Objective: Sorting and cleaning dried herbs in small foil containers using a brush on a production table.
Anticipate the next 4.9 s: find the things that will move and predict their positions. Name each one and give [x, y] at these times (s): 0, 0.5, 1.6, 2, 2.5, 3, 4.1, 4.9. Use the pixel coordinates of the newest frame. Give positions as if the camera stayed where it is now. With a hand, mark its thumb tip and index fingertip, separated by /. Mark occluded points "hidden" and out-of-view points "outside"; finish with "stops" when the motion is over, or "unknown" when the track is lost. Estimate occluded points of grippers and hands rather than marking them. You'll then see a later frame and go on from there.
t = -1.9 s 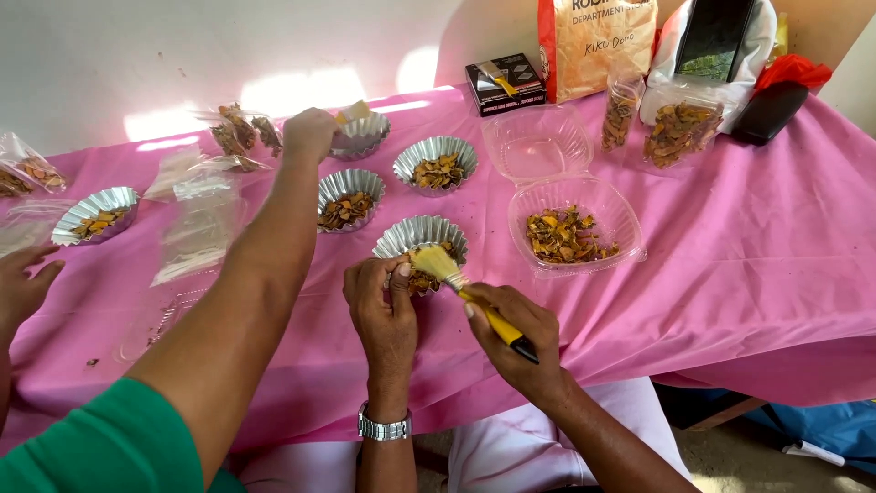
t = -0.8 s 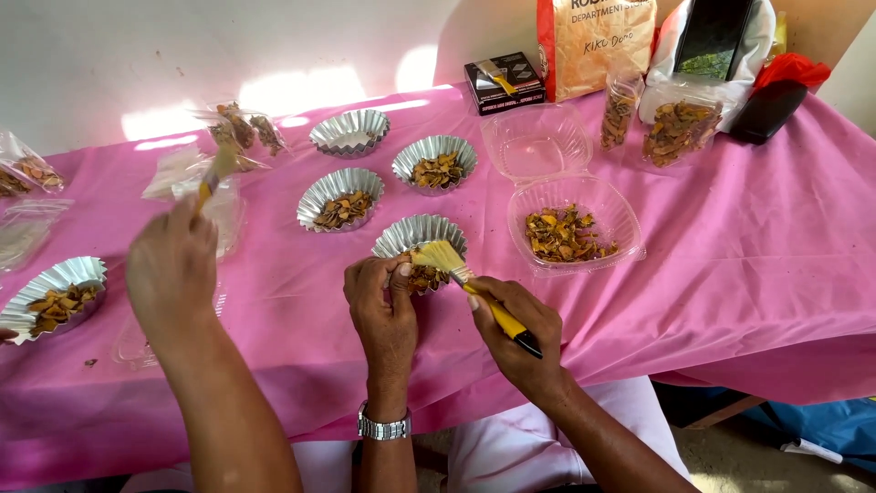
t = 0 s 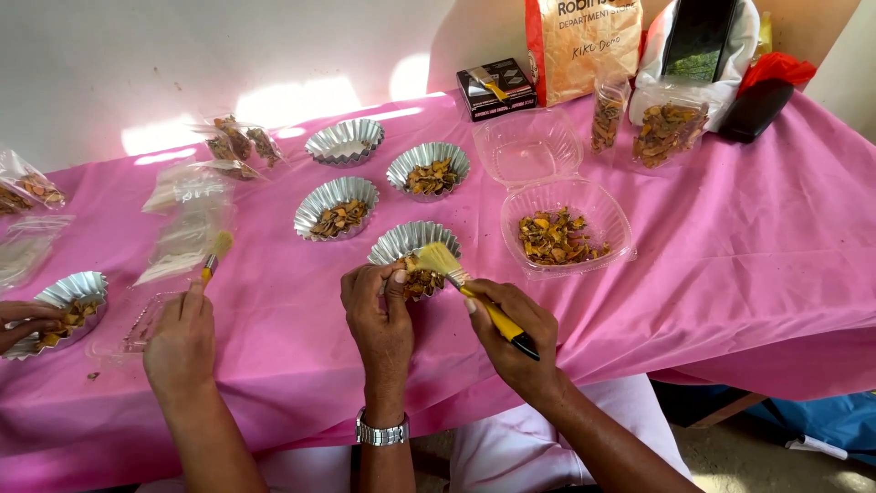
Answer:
yellow-handled brush with black tip: [476, 299] [633, 247] [613, 261] [585, 272] [466, 303] stops
small dried herb piece: [409, 263] [513, 237] hidden hidden hidden hidden hidden hidden
left hand: [397, 269]/[402, 271] [508, 238]/[511, 237] [425, 265]/[424, 264] [428, 265]/[425, 267] [399, 283]/[399, 281] stops
right hand: [470, 301]/[466, 287] [632, 248]/[629, 229] [613, 257]/[610, 240] [581, 269]/[578, 252] [457, 318]/[454, 292] stops

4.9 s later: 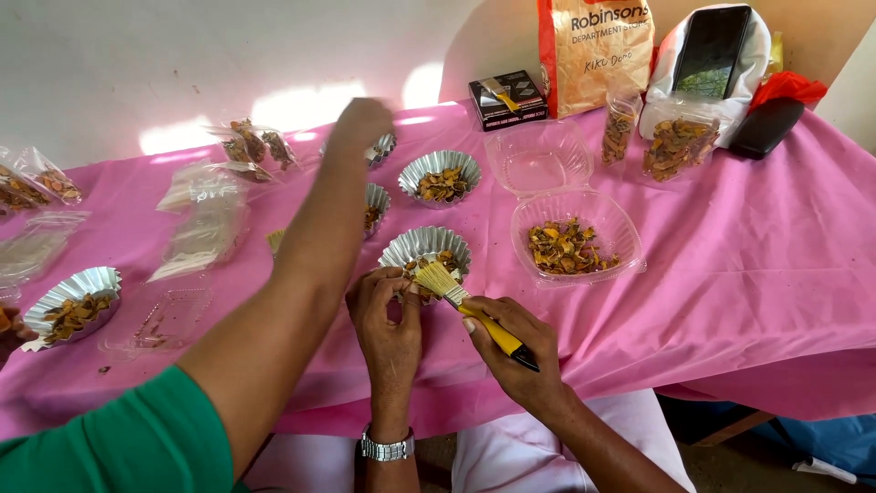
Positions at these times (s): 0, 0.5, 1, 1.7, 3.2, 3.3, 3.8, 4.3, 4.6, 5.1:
yellow-handled brush with black tip: [475, 314] [639, 241] [656, 123] [556, 255] [485, 305] [492, 304] [484, 316] [500, 303] [493, 307] [490, 310]
right hand: [468, 325]/[466, 302] [646, 249]/[637, 257] [643, 106]/[636, 99] [556, 256]/[551, 232] [478, 304]/[470, 291] [484, 303]/[474, 289] [477, 314]/[468, 302] [496, 303]/[488, 291] [487, 304]/[478, 293] [485, 307]/[476, 297]

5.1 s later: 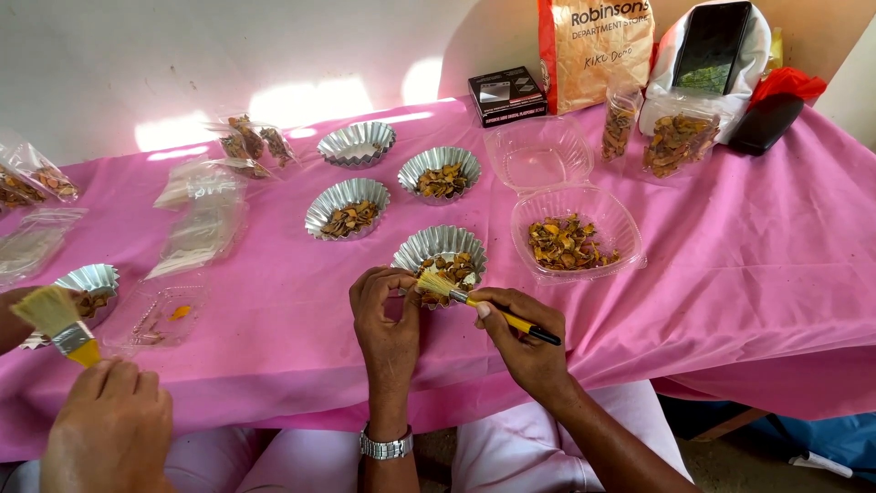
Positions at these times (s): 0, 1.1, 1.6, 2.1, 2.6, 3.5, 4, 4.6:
yellow-handled brush with black tip: [486, 307] [512, 298] [503, 298] [506, 296] [522, 295] stops
small orange dried herb slice: hidden hidden hidden [425, 273] [408, 282] [382, 299] [391, 297] [405, 286]
left hand: [418, 283]/[414, 285] [438, 275]/[439, 277] [428, 271]/[438, 267] [415, 280]/[424, 277] [397, 290]/[399, 301] [378, 309]/[384, 307] [385, 304]/[381, 315] [400, 292]/[405, 295]
right hand: [480, 304]/[472, 294] [513, 299]/[504, 285] [499, 301]/[493, 284] [507, 296]/[499, 281] [520, 289]/[515, 276] [521, 300]/[514, 281] [524, 289]/[519, 275] [519, 287]/[514, 276]

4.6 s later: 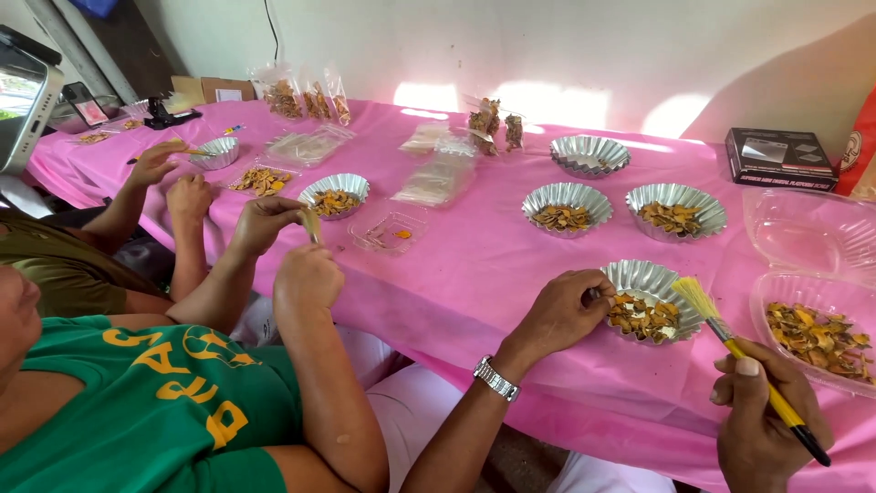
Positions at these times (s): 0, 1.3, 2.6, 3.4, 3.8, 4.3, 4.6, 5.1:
yellow-handled brush with black tip: [745, 363] [701, 342] [695, 346] [717, 345] [711, 349] [720, 356] [724, 354] [751, 355]
small orange dried herb slice: [612, 297] [607, 285] [612, 291] [616, 290] [586, 274] [567, 295] [617, 304] [627, 322]
left hand: [605, 300]/[608, 305] [600, 294]/[600, 288] [608, 297]/[610, 293] [607, 296]/[604, 302] [577, 281]/[577, 282] [555, 301]/[556, 301] [609, 312]/[613, 310] [615, 333]/[623, 328]
right hand: [752, 353]/[745, 340] [695, 346]/[691, 328] [690, 348]/[694, 329] [704, 340]/[705, 325] [702, 353]/[709, 336] [725, 352]/[716, 338] [730, 357]/[721, 338] [758, 358]/[746, 339]

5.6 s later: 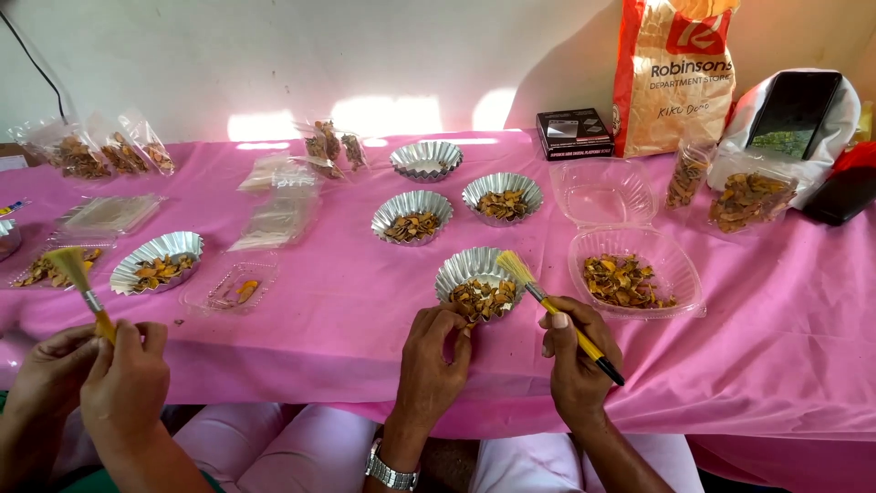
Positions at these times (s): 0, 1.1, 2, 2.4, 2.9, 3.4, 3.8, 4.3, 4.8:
yellow-handled brush with black tip: [558, 315] [544, 329] [561, 295] [565, 293] [556, 309] [541, 325] stops
small orange dried herb slice: [468, 325] [459, 293] [467, 294] [465, 293] [467, 292] [468, 286] [469, 288] stops
left hand: [462, 335]/[466, 332] [457, 296]/[457, 293] [461, 306]/[461, 306] [459, 306]/[458, 306] [461, 302]/[462, 295] [465, 294]/[466, 294] [464, 294]/[466, 292] [468, 291]/[471, 288] [467, 294]/[472, 287]
right hand: [562, 315]/[553, 302] [544, 323]/[537, 316] [569, 299]/[559, 292] [568, 314]/[562, 293] [565, 327]/[553, 299] [545, 326]/[539, 312] [545, 328]/[537, 317] [556, 321]/[548, 307] [551, 321]/[543, 312]

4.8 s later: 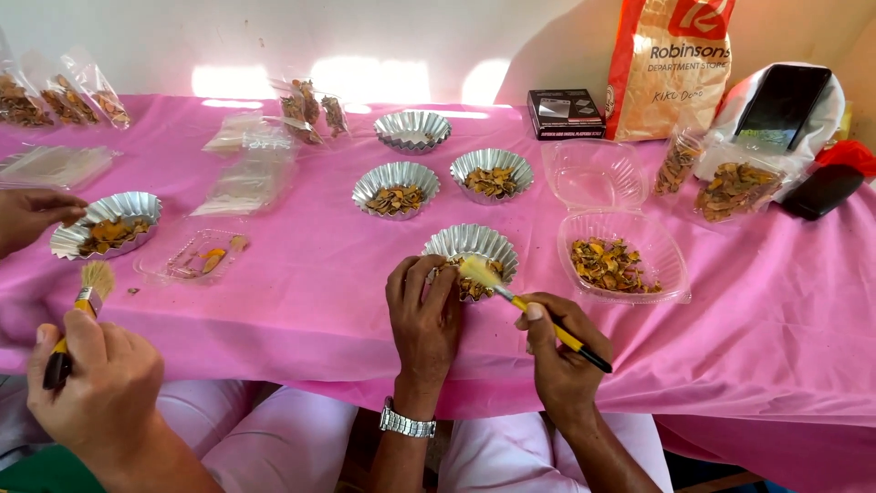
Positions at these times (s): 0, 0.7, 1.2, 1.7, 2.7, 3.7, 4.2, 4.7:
yellow-handled brush with black tip: [531, 311] [549, 326] [544, 313] [567, 306] [533, 316] [528, 320] [528, 311] [493, 264]
left hand: [447, 277]/[454, 269] [584, 242]/[587, 238] [561, 202]/[565, 221] [457, 264]/[465, 267] [454, 275]/[456, 272] [455, 277]/[452, 272] [456, 276]/[453, 272] [453, 279]/[454, 281]
right hand: [535, 308]/[527, 299] [534, 310]/[535, 334] [547, 310]/[538, 302] [569, 312]/[565, 294] [531, 318]/[528, 304] [522, 322]/[524, 306] [521, 316]/[526, 296] [476, 287]/[473, 267]

